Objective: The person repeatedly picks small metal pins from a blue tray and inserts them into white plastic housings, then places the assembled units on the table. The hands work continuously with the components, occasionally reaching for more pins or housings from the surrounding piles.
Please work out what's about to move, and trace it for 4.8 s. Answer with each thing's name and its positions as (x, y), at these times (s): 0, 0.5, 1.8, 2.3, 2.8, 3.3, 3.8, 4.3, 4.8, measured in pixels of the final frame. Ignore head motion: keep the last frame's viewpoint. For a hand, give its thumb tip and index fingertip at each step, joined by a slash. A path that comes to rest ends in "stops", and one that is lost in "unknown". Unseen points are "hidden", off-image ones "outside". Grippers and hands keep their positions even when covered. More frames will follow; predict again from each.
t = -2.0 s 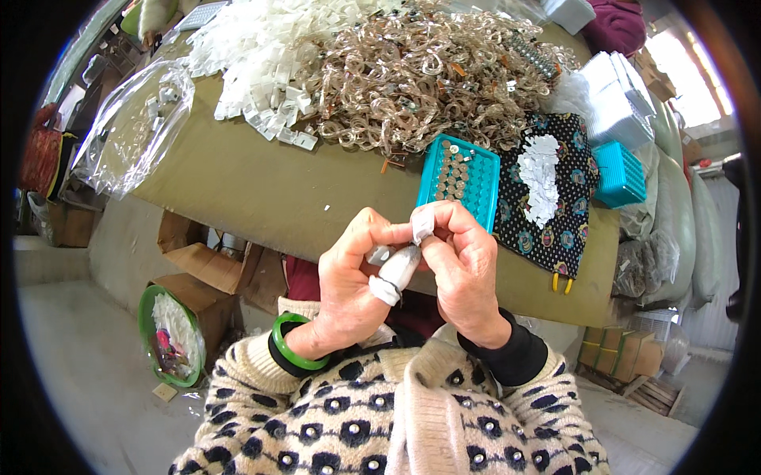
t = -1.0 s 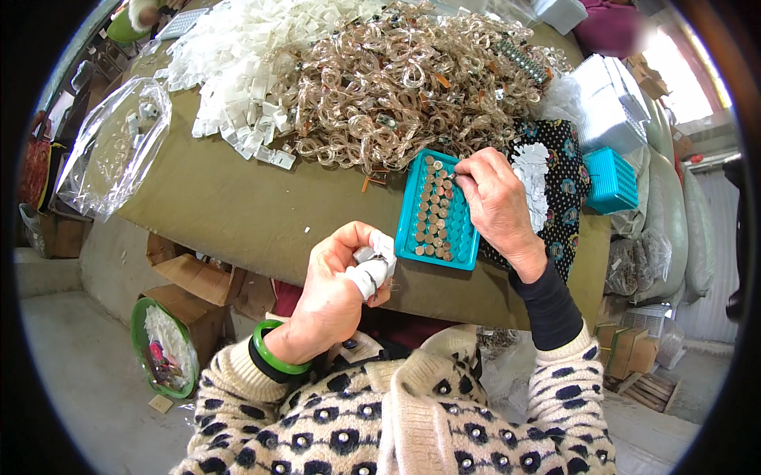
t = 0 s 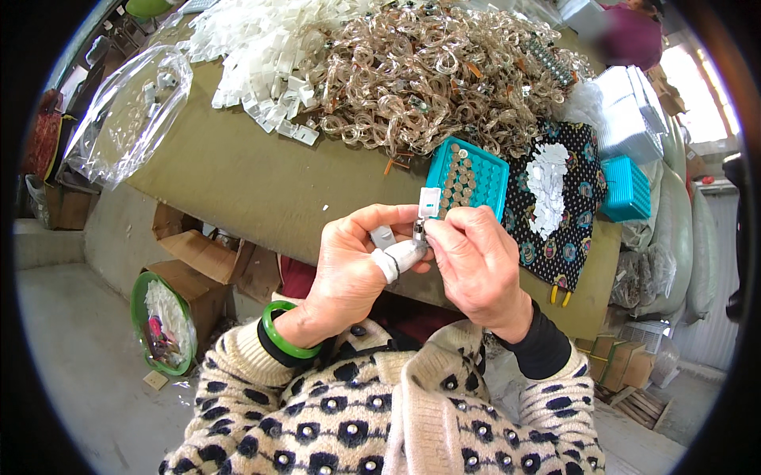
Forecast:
white plastic battery housing: (426, 214) (429, 219) (426, 214) (439, 228) (438, 233) (437, 250) (427, 258) (403, 249) (416, 260)
coiled LED wire string: hidden hidden (402, 288) (405, 299) (410, 293) (413, 302) (420, 303) (424, 285) (411, 293)
small button cell batteries: (421, 228) (426, 234) (425, 231) (429, 239) (433, 247) (437, 255) hidden hidden hidden
left hand: (417, 241)/(419, 209) (422, 248)/(423, 215) (401, 226)/(416, 208) (414, 246)/(418, 231) (406, 235)/(415, 228) (403, 248)/(417, 237) (409, 241)/(409, 245) (367, 244)/(391, 228) (396, 257)/(408, 237)
right hand: (442, 244)/(437, 223) (433, 241)/(441, 229) (439, 224)/(445, 216) (439, 242)/(448, 215) (454, 222)/(451, 198) (446, 231)/(451, 227) (416, 258)/(426, 232) (510, 246)/(517, 231) (500, 232)/(506, 224)

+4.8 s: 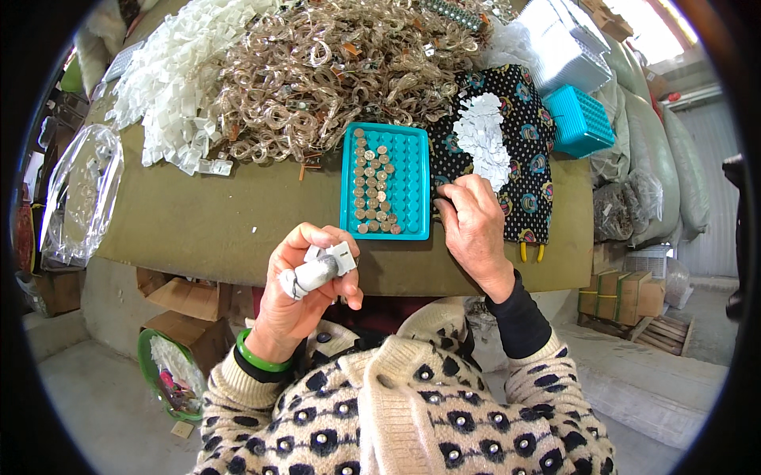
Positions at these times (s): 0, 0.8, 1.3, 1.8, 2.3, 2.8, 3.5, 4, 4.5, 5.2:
white plastic battery housing: (340, 259) (350, 257) (345, 254) (348, 251) (350, 258) (299, 249) (111, 174) hidden hidden hidden
coiled LED wire string: (344, 293) (348, 301) (348, 306) (355, 301) (335, 288) (316, 275) hidden hidden hidden hidden
coiled LED wire string: hidden hidden hidden hidden hidden hidden hidden hidden outside (370, 174)
small white pull tab: hidden (389, 246) (362, 241) (360, 242) hidden hidden hidden hidden hidden hidden
left hand: (318, 262)/(327, 238) (318, 259)/(343, 235) (312, 252)/(337, 230) (318, 246)/(336, 230) (333, 255)/(342, 239) (292, 239)/(293, 222) (118, 184)/(119, 177) (188, 174)/(187, 161) (255, 177)/(250, 161) (363, 190)/(352, 180)
right hand: (444, 202)/(447, 193) (394, 248)/(390, 235) (367, 247)/(369, 240) (364, 248)/(365, 240) (368, 253)/(363, 251) (370, 254)/(366, 246) (419, 154)/(421, 150) outside outside (358, 190)/(361, 143)

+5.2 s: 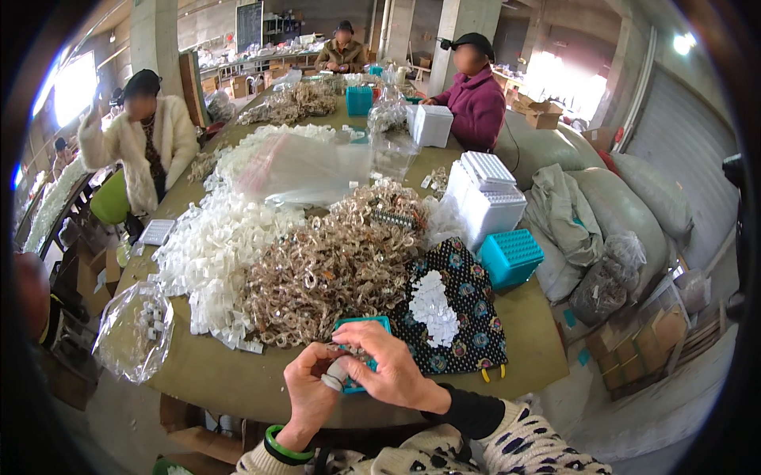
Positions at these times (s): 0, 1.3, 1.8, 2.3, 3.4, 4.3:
white plastic battery housing: (250, 346) (250, 346) (250, 346) (250, 346) (250, 346) (275, 358)
coiled LED wire string: (350, 350) (365, 376) (357, 382) (356, 390) (345, 391) (358, 398)
left hand: (349, 360)/(341, 355) (357, 386)/(354, 370) (347, 389)/(348, 385) (337, 391)/(341, 390) (319, 397)/(338, 395) (280, 370)/(271, 358)
right hand: (343, 360)/(340, 335) (373, 376)/(371, 373) (369, 384)/(361, 380) (368, 390)/(371, 389) (354, 397)/(347, 392) (347, 387)/(343, 382)

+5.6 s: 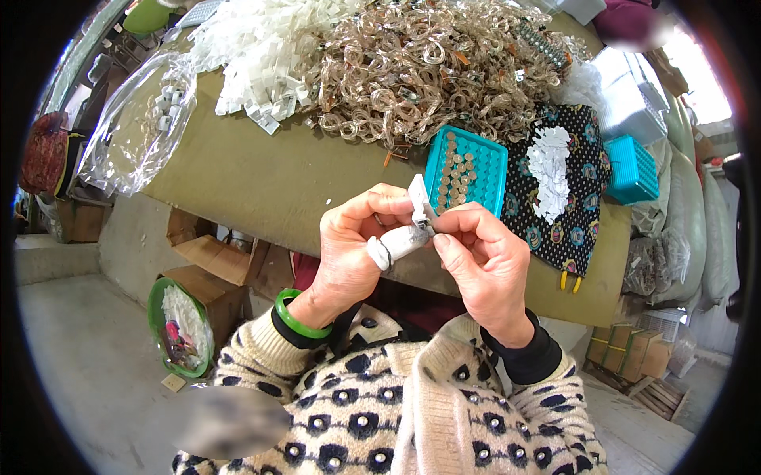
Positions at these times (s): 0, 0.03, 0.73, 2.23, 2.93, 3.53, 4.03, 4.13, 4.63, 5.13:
white plastic battery housing: (421, 204) (421, 204) (405, 204) (396, 225) (405, 198) (413, 199) (422, 209) (424, 212) (426, 217) (433, 213)
coiled LED wire string: (435, 235) (435, 235) (426, 229) (388, 279) hidden hidden hidden hidden (401, 271) (411, 274)
small button cell batteries: hidden hidden hidden hidden (471, 169) (435, 209) (422, 223) (422, 226) (428, 228) (434, 230)
left hand: (418, 238)/(410, 206) (418, 237)/(410, 206) (403, 217)/(407, 202) (393, 238)/(397, 220) (397, 220)/(400, 186) (408, 229)/(410, 196) (415, 238)/(419, 206) (414, 239)/(418, 208) (406, 229)/(423, 213) (404, 227)/(422, 202)
right hand: (437, 238)/(437, 233) (437, 237)/(438, 230) (440, 230)/(442, 222) (471, 156)/(477, 151) (476, 174)/(475, 165) (447, 213)/(449, 202) (436, 223)/(433, 214) (436, 229)/(433, 220) (484, 188)/(481, 175) (448, 224)/(454, 211)

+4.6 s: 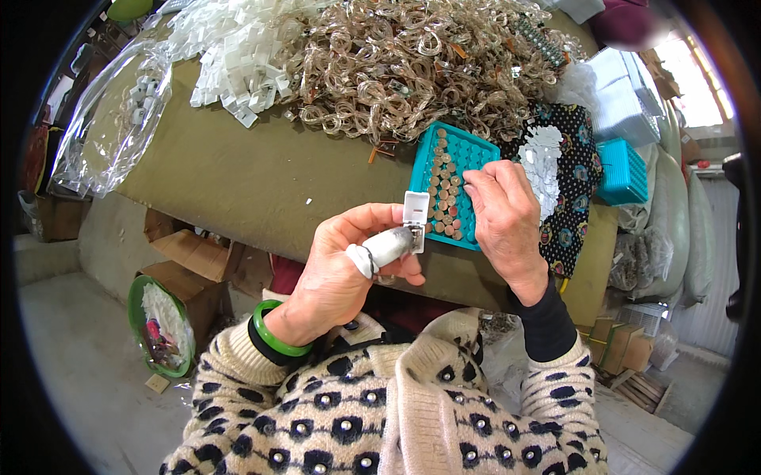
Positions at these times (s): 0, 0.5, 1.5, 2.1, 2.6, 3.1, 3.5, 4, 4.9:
white plastic battery housing: (415, 222) (423, 218) (422, 226) (424, 233) (418, 243) (400, 254) (395, 235) (400, 234) (413, 254)
coiled LED wire string: (388, 278) (398, 281) hidden (412, 285) (415, 277) (417, 269) (419, 263) (415, 273) (412, 281)
small white pull tab: hidden hidden hidden hidden hidden hidden hidden (516, 213) (460, 250)
left hand: (393, 234)/(411, 215) (391, 231)/(410, 204) (399, 250)/(402, 232) (394, 237)/(402, 227) (387, 242)/(398, 223) (386, 239)/(389, 229) (364, 237)/(377, 217) (369, 235)/(383, 217) (392, 254)/(408, 230)
right hand: (473, 188)/(471, 175) (438, 228)/(446, 216) (421, 242)/(428, 189) (438, 219)/(436, 197) (410, 252)/(410, 226) (393, 266)/(399, 226) (529, 208)/(531, 200) (531, 215)/(529, 209) (467, 248)/(468, 244)

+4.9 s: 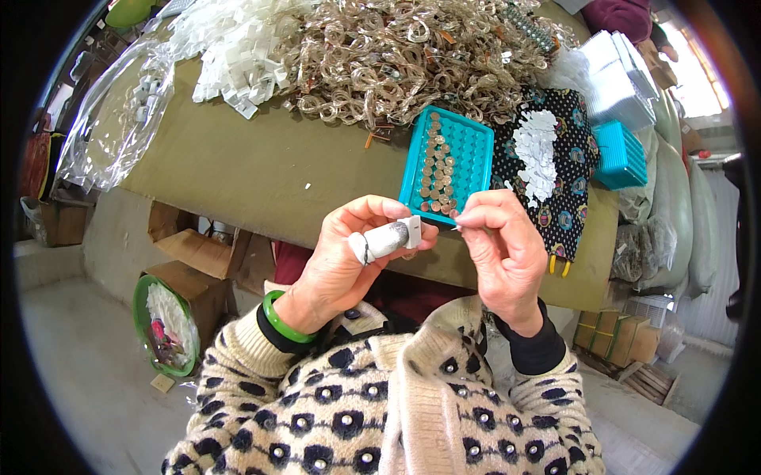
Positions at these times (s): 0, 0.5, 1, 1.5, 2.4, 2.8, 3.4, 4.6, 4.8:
white plastic battery housing: (410, 232) (413, 231) (413, 237) (400, 213) (397, 215) (395, 212) (389, 213) (389, 205) (392, 171)
coiled LED wire string: (410, 259) (408, 264) (398, 260) (389, 256) hidden hidden (407, 242) (400, 246) hidden
coiled LED wire string: hidden hidden hidden hidden outside (530, 17) (571, 38) (533, 81) (521, 75)
small white pull tab: (457, 227) (425, 228) hidden hidden hidden hidden hidden hidden hidden
left hand: (388, 230)/(404, 210) (387, 223)/(409, 208) (398, 231)/(407, 222) (384, 207)/(397, 199) (389, 210)/(399, 203) (383, 205)/(396, 197) (382, 202)/(394, 196) (378, 197)/(394, 192) (388, 159)/(401, 157)
right hand: (463, 225)/(464, 220) (431, 229)/(430, 219) (434, 238)/(434, 228) (451, 129)/(457, 129) outside (564, 8)/(557, 11) (584, 44)/(576, 44) (539, 47)/(532, 58) (525, 64)/(520, 61)

